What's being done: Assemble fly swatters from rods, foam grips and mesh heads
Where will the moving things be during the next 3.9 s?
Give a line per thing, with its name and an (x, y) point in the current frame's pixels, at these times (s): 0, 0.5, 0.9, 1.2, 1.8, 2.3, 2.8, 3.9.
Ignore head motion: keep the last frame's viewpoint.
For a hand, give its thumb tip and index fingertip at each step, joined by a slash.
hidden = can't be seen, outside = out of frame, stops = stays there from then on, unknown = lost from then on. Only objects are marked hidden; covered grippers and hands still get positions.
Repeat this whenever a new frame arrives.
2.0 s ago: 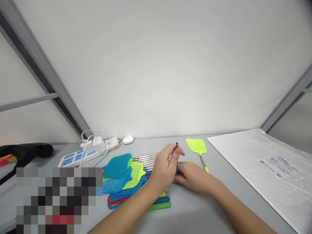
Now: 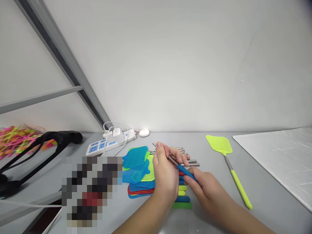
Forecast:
telescopic metal rod: (168, 156) (189, 144) (172, 146) (168, 146) (193, 148) (219, 164) hidden hidden
blue foam grip: (186, 172) (203, 171) (191, 165) (190, 168) (204, 179) hidden hidden hidden
left hand: (159, 141)/(170, 157) (185, 130)/(191, 148) (158, 127)/(170, 140) (156, 129)/(169, 140) (191, 139)/(201, 158) (227, 167)/(227, 181) (224, 172)/(237, 173) (232, 181)/(242, 186)
right hand: (185, 177)/(187, 186) (196, 170)/(201, 180) (199, 176)/(211, 185) (197, 179)/(211, 188) (203, 192)/(211, 187) (230, 172)/(211, 159) (220, 172)/(212, 190) (233, 176)/(229, 193)

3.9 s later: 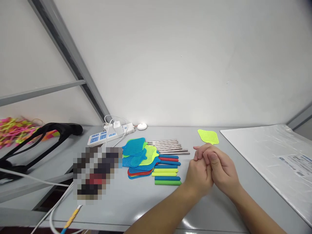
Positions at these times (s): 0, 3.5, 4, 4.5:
blue mesh swatter head: (134, 146) (146, 137) (158, 131) (169, 133)
left hand: (211, 160)/(219, 164) (151, 128)/(147, 131) (143, 130)/(146, 128) (175, 138)/(175, 141)

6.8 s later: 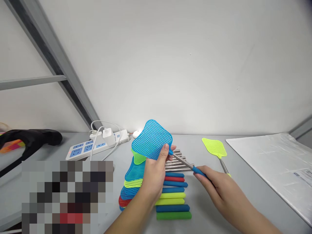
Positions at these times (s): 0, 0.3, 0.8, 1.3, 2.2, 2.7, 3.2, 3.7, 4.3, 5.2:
telescopic metal rod: (184, 162) (183, 164) (188, 160) (193, 166) (190, 164) (166, 153) (158, 152) (143, 150) (145, 141) (123, 151)
blue foam grip: (201, 174) (200, 180) (207, 172) hidden hidden hidden (244, 178) (241, 171) (260, 149) (247, 158)
blue mesh swatter head: (153, 140) (154, 138) (158, 142) (165, 148) (149, 146) (93, 127) (84, 127) (33, 127) (9, 130) outside
left hand: (167, 145)/(171, 147) (169, 145)/(175, 149) (176, 148)/(179, 148) (185, 155)/(190, 159) (188, 159)/(194, 162) (136, 137)/(144, 140) (171, 147)/(173, 155) (161, 143)/(159, 163) (125, 129)/(126, 148) (161, 142)/(159, 161)
right hand: (198, 174)/(195, 178) (199, 175)/(200, 190) (198, 171)/(194, 169) (198, 172)/(192, 177) (198, 171)/(198, 175) (197, 167)/(204, 176) (201, 167)/(203, 171) (200, 165)/(206, 171) (223, 148)/(227, 153) (209, 157)/(211, 159)

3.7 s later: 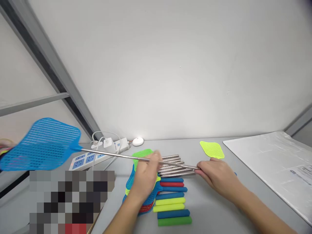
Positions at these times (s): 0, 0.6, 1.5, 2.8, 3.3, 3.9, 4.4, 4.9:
telescopic metal rod: (141, 159) (143, 150) (123, 160) (150, 155) (177, 164) (191, 159) (201, 159) (204, 160)
blue foam grip: (234, 174) (251, 151) (239, 160) (248, 151) (266, 165) (270, 162) (274, 160) (272, 169)
blue mesh swatter head: (43, 145) (24, 150) outside (26, 164) (55, 165) (85, 160) (103, 157) (109, 160)
left hand: (158, 151)/(156, 170) (124, 139)/(125, 158) (158, 150)/(157, 168) (142, 145)/(143, 163) (160, 153)/(163, 171) (140, 150)/(149, 168) (124, 150)/(141, 162) (120, 153)/(136, 154)
right hand: (197, 169)/(203, 175) (218, 151)/(223, 156) (205, 161)/(207, 163) (215, 154)/(216, 155) (206, 167)/(212, 170) (215, 161)/(217, 160) (214, 162)/(221, 164) (219, 160)/(230, 166)

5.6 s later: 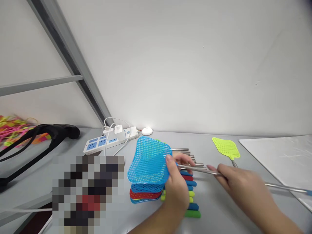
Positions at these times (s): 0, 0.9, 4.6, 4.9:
telescopic metal rod: (217, 173) (187, 163) (236, 164) (236, 164)
blue foam grip: (309, 193) hidden (247, 188) (246, 187)
blue mesh swatter head: (150, 161) (121, 149) (233, 146) (233, 146)
left hand: (168, 155)/(188, 164) (140, 145)/(161, 152) unknown
right hand: (216, 171)/(227, 181) (216, 175)/(216, 171) (235, 191)/(234, 177) (239, 196)/(238, 183)

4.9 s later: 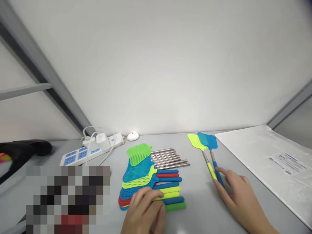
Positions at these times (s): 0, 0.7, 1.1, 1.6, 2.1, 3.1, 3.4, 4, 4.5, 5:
blue foam grip: (218, 174) (221, 183) (221, 183) (221, 183) (221, 183) (221, 183) (221, 183) (221, 183) (221, 183) hidden
telescopic metal rod: (162, 150) (160, 153) (167, 146) (192, 211) (182, 221) outside (216, 198) (211, 196) (198, 190) (209, 195)
blue foam grip: (172, 201) (172, 201) (172, 201) (172, 201) (170, 203) (159, 231) (174, 216) (174, 220) (171, 214) (198, 206)
left hand: (158, 205)/(164, 208) (141, 197)/(141, 178) (149, 207)/(155, 196) (163, 220)/(165, 221) (166, 224)/(165, 226) outside/(164, 232) (174, 231)/(180, 226) (182, 231)/(186, 224) (178, 228)/(180, 214) (177, 231)/(179, 207)
right hand: (214, 183)/(214, 172) (162, 151)/(162, 152) (177, 143)/(178, 145) (187, 194)/(186, 199) (191, 204)/(182, 206) outside (190, 196)/(184, 216) (182, 209)/(182, 210) (197, 184)/(194, 191) (200, 194)/(209, 208)

